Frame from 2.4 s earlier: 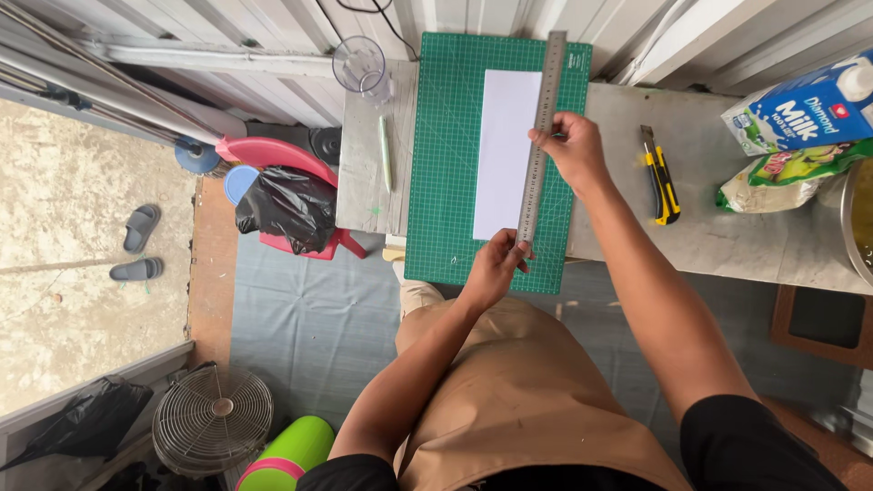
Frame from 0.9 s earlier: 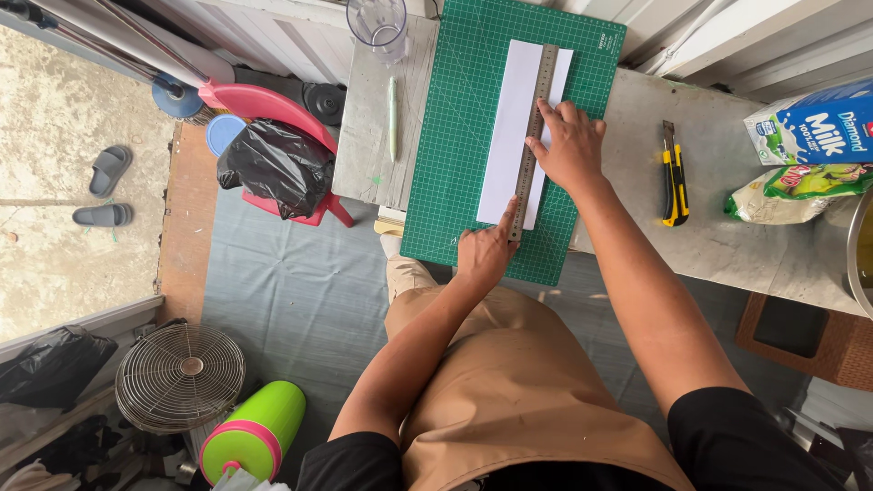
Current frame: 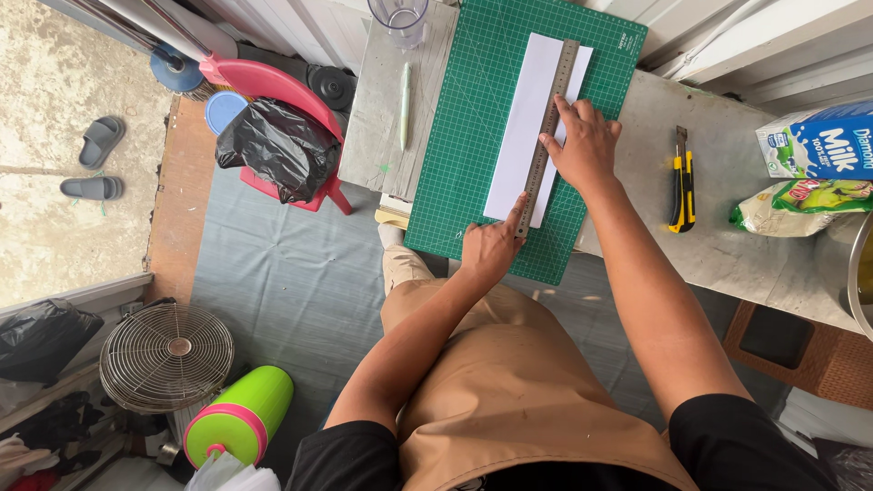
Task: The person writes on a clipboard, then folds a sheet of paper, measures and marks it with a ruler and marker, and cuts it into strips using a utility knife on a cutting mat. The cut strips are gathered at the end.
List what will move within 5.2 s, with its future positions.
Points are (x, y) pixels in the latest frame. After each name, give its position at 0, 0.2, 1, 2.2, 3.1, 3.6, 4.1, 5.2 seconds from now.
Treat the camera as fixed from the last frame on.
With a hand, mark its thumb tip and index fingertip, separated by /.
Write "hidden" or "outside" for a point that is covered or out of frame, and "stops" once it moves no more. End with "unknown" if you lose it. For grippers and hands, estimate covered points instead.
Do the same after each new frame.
left hand: (521, 242)/(521, 192) (521, 241)/(521, 192) (523, 239)/(505, 232) (523, 237)/(506, 234) (483, 185)/(470, 182) (486, 186)/(473, 183) (508, 212)/(523, 187) (514, 213)/(522, 178)
right hand: (542, 139)/(558, 99) (543, 139)/(559, 99) (543, 139)/(560, 99) (542, 139)/(560, 99) (573, 195)/(567, 193) (569, 195)/(562, 194) (538, 180)/(547, 142) (536, 165)/(550, 120)

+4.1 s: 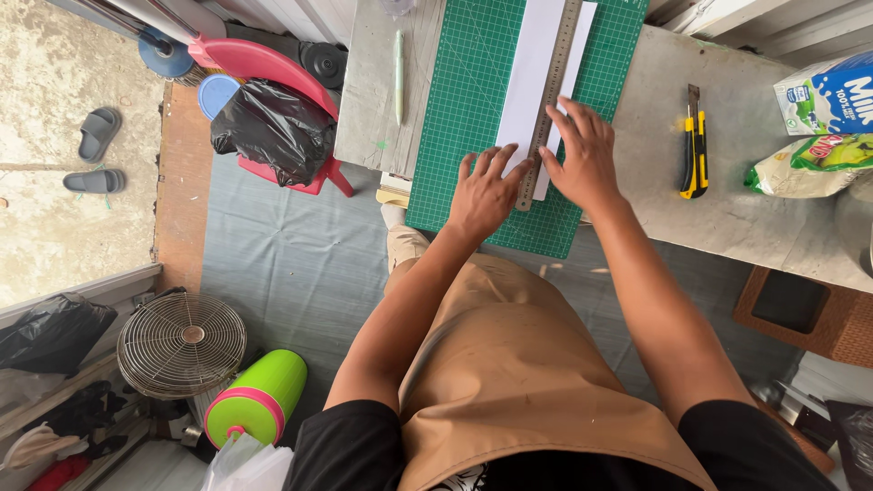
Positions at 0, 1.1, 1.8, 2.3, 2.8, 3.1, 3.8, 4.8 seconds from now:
steel ruler: (550, 98) (549, 101) (549, 103) (549, 103) (549, 100) (550, 99) (549, 100) (551, 72)
left hand: (512, 185)/(526, 157) (519, 186)/(526, 149) (521, 189)/(516, 146) (520, 189)/(517, 147) (521, 190)/(518, 147) (521, 190)/(518, 146) (521, 189)/(518, 147) (574, 131)/(584, 104)
right hand: (543, 150)/(551, 109) (539, 134)/(553, 85) (539, 136)/(555, 85) (537, 136)/(554, 85) (539, 135)/(555, 84) (538, 135)/(554, 84) (538, 134)/(553, 82) (542, 121)/(551, 79)

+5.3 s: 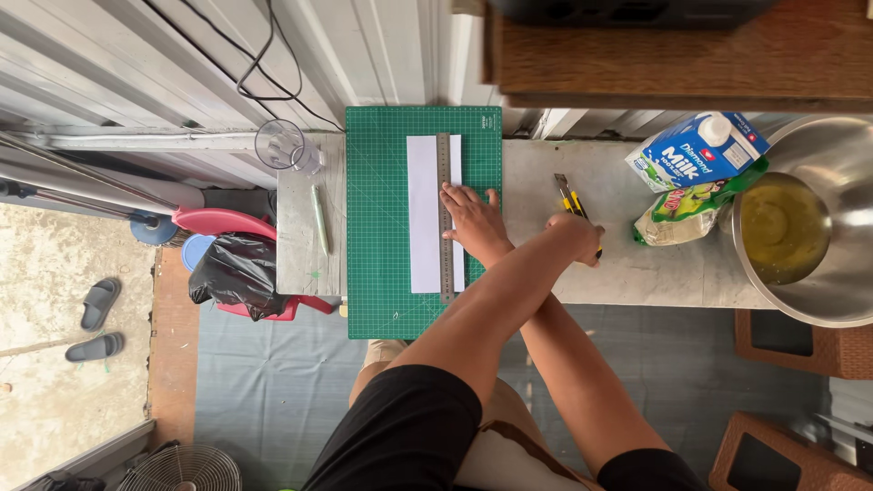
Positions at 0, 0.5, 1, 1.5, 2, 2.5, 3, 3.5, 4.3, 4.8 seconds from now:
steel ruler: (445, 218) (446, 212) (452, 203) (458, 207) (452, 208) (450, 210) (450, 211) (449, 236) (445, 142) (445, 145)
yellow and black utility knife: (574, 209) (625, 184) (396, 286) (370, 311) (396, 280) (407, 264) (408, 226) (433, 162) (442, 160) (441, 179)
left hand: (594, 265)/(603, 228) (608, 236)/(620, 202) (385, 318)/(390, 303) (361, 331)/(378, 350) (383, 302)/(407, 306) (411, 280)/(414, 272) (417, 240)/(398, 223) (440, 181)/(427, 179) (448, 182)/(437, 181) (445, 202)/(437, 198)
right hand: (445, 236)/(443, 193) (446, 236)/(443, 193) (455, 231)/(449, 168) (460, 235)/(453, 166) (455, 240)/(454, 164) (454, 244)/(448, 159) (451, 245)/(446, 162) (456, 243)/(447, 160) (450, 239)/(447, 161) (459, 220)/(447, 160)

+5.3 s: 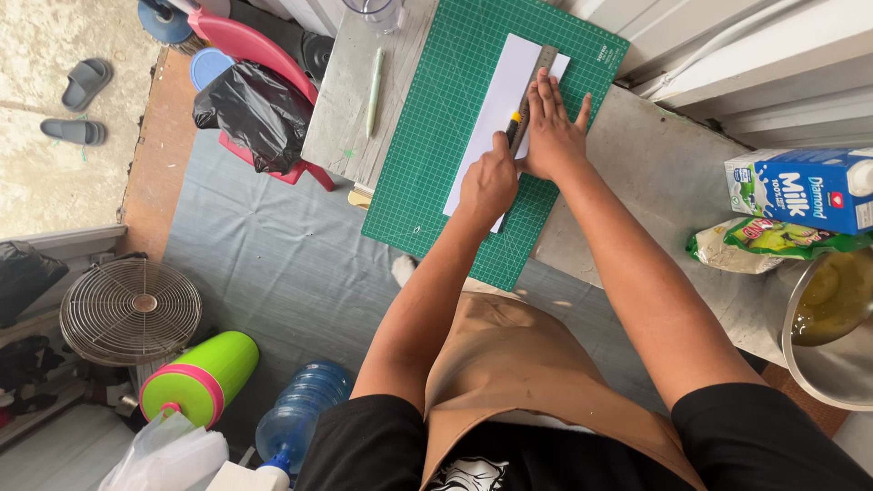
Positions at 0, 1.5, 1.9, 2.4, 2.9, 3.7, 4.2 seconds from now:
steel ruler: (525, 116) (517, 149) (516, 149) (518, 141) (548, 60) (530, 115) (520, 143)
yellow and black utility knife: (513, 128) (467, 247) (464, 254) (473, 178) (535, 73) (514, 128) (483, 209)
left hand: (509, 160)/(501, 149) (459, 277)/(452, 250) (455, 284)/(449, 259) (469, 212)/(460, 199) (533, 100)/(520, 97) (510, 160)/(502, 150) (478, 240)/(472, 227)

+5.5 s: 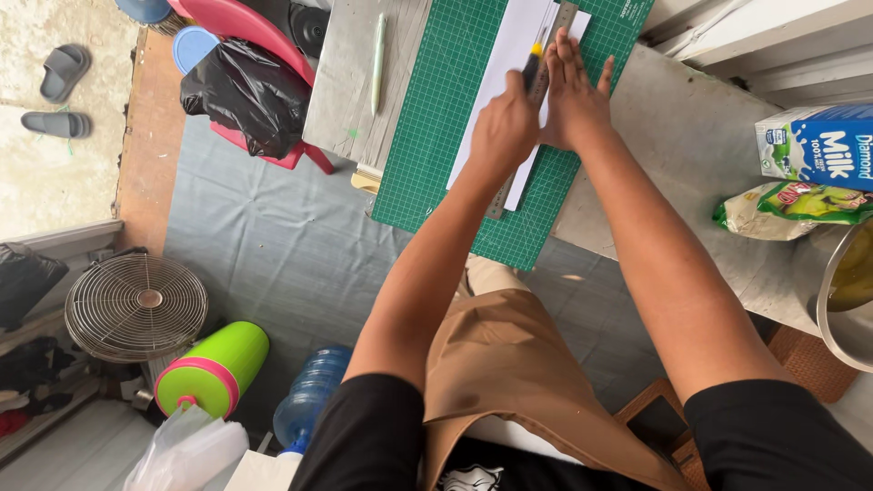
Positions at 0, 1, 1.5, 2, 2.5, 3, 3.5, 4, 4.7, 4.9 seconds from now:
steel ruler: (542, 85) (546, 87) (532, 119) (527, 127) (534, 109) (568, 19) (545, 90) (533, 123) (536, 113) (540, 107)
yellow and black utility knife: (532, 65) (535, 87) (501, 182) (476, 242) (516, 94) (555, 31) (529, 110) (490, 218) (480, 217) (531, 69)
left hand: (530, 98)/(517, 91) (527, 122)/(521, 112) (495, 213)/(488, 202) (472, 267)/(466, 252) (516, 131)/(501, 121) (556, 61)/(542, 60) (522, 142)/(516, 132) (483, 249)/(476, 235) (461, 228)/(456, 219) (532, 111)/(511, 96)

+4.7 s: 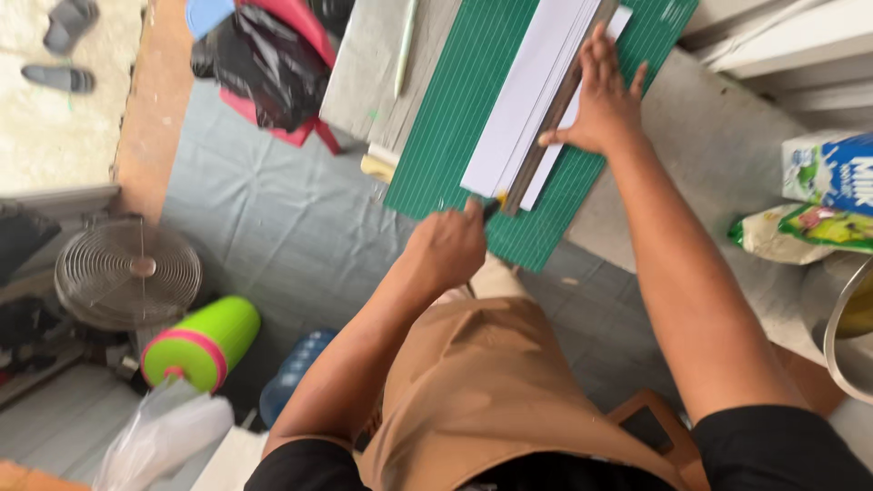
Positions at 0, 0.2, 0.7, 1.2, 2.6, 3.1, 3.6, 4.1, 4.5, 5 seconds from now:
steel ruler: (559, 104) (564, 97) (609, 2) (595, 39) (566, 97) (610, 6) (606, 10) (560, 108) (555, 118) (556, 123)
yellow and black utility knife: (494, 206) (563, 55) (592, 18) (578, 63) (544, 91) (594, 18) (584, 45) (528, 162) (490, 230) (475, 218)
folded white paper: (532, 87) (532, 87) (532, 87) (532, 87) (532, 87) (532, 87) (532, 87) (532, 87) (532, 87) (492, 134)
left hand: (473, 215)/(469, 206) (559, 100)/(539, 82) (590, 51)/(572, 49) (565, 93)/(559, 84) (535, 134)/(520, 107) (589, 55)/(573, 50) (574, 74)/(565, 67) (515, 194)/(510, 176) (479, 257)/(474, 237) (476, 247)/(465, 231)
right hand: (542, 141)/(590, 32) (542, 135)/(594, 32) (543, 130)/(591, 28) (561, 114)/(596, 29) (554, 136)/(600, 31) (545, 127)/(592, 28) (552, 125)/(593, 31) (551, 136)/(595, 34) stops

